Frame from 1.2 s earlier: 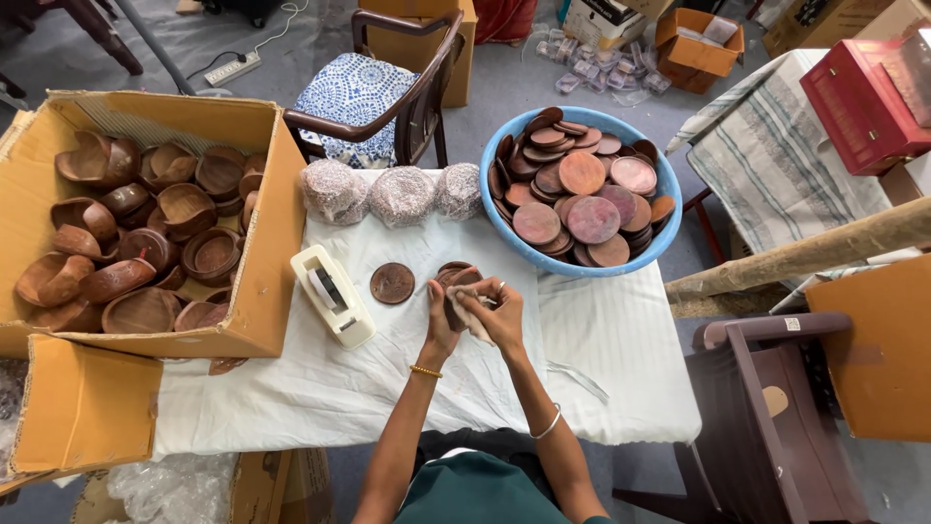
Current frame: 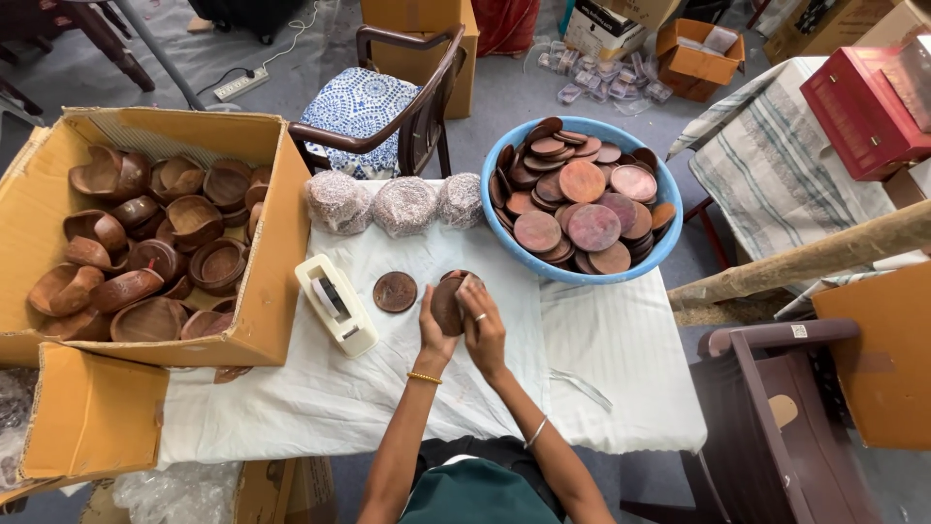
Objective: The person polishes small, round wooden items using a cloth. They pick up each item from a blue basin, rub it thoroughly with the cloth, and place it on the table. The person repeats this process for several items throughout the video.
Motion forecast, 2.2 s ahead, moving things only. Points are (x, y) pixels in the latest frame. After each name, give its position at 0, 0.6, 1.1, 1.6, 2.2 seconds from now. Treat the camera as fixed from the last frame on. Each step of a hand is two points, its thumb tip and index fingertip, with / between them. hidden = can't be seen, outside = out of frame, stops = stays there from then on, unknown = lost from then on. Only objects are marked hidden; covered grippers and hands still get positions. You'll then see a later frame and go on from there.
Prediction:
small whitish polishing cloth: (467, 290) (462, 300) (461, 296) (445, 326) (445, 316)
left hand: (427, 285)/(457, 272) (429, 284)/(454, 275) (432, 290)/(456, 284) (428, 288)/(461, 279) (407, 282)/(441, 266)
right hand: (467, 309)/(462, 290) (469, 302)/(462, 283) (462, 298)/(455, 281) (443, 332)/(439, 317) (445, 333)/(439, 312)

